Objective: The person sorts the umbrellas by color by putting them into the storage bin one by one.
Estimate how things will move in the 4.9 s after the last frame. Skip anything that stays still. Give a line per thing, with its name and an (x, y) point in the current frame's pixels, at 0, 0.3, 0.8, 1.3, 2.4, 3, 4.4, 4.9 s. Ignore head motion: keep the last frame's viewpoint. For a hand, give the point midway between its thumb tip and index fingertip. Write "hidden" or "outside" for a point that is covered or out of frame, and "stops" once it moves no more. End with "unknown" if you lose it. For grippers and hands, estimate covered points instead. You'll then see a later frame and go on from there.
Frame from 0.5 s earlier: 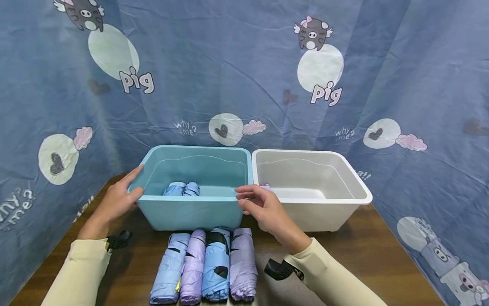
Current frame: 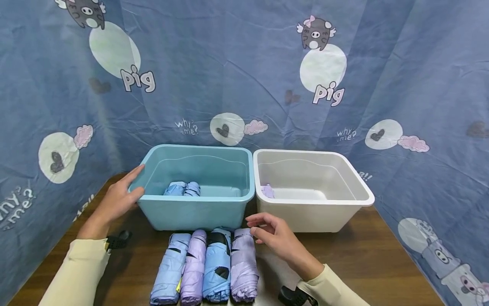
wide lavender folded umbrella: (244, 264) (244, 264) (244, 264) (243, 265) (254, 262) (265, 255) (299, 227) (301, 196)
right hand: (241, 225) (245, 235) (242, 243) (232, 247) (243, 248) (254, 242) (290, 214) (292, 185)

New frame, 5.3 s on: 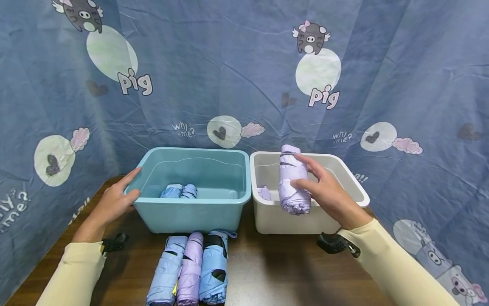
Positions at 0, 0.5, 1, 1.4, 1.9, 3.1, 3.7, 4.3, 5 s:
wide lavender folded umbrella: (293, 179) (292, 170) (289, 176) (289, 181) (292, 184) (279, 194) stops
right hand: (285, 169) (285, 160) (280, 168) (278, 175) (280, 182) (282, 172) (276, 172) (262, 180) (236, 209)

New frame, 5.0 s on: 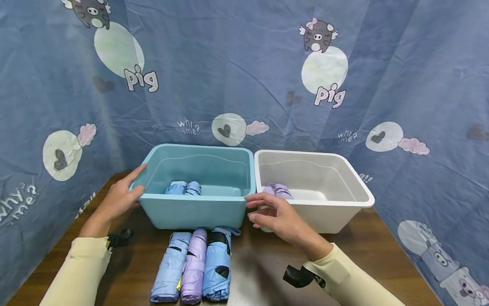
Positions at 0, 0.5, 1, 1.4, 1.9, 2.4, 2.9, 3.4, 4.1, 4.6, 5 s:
blue folded umbrella with black patches: (218, 264) (218, 264) (218, 264) (218, 264) (218, 264) (218, 265) (218, 266) (222, 265) (228, 265) (231, 264) (227, 259)
right hand: (240, 207) (228, 226) (222, 237) (221, 245) (217, 245) (209, 244) (204, 249) (207, 252) (214, 250) (215, 250) (212, 247)

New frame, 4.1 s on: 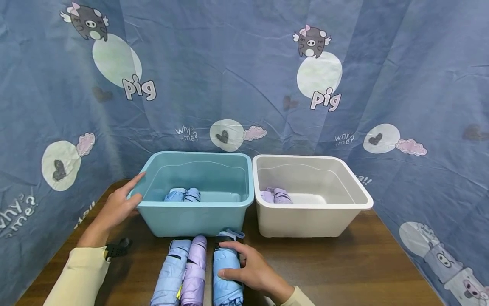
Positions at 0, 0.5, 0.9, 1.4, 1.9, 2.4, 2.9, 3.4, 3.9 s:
blue folded umbrella with black patches: (227, 271) (230, 270) (225, 265) (216, 248) (210, 212) (209, 182) (204, 174) (210, 177) (215, 185)
right hand: (213, 256) (214, 256) (210, 253) (200, 235) (196, 198) (197, 169) (197, 158) (202, 165) (204, 177)

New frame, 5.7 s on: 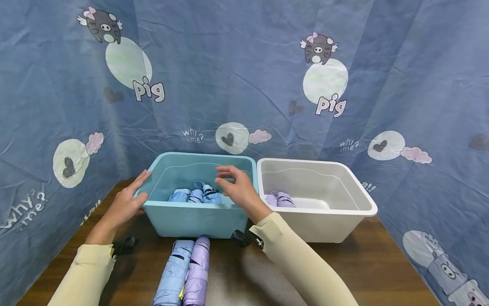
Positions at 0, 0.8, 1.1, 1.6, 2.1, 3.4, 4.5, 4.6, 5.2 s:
slim purple umbrella with yellow tag: (198, 273) (198, 273) (198, 273) (198, 273) (197, 273) (212, 271) (241, 262) (245, 261) (271, 250)
right hand: (209, 174) (208, 210) (205, 226) (200, 245) (185, 254) (199, 264) (230, 249) (235, 248) (261, 239)

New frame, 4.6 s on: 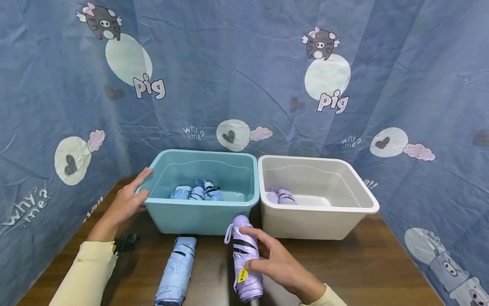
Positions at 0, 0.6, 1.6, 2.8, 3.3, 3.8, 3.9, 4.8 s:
slim purple umbrella with yellow tag: (246, 258) (272, 249) (315, 180) (314, 188) (302, 198) stops
right hand: (235, 245) (262, 237) (307, 170) (301, 186) (304, 181) (297, 174) (287, 177) (216, 223)

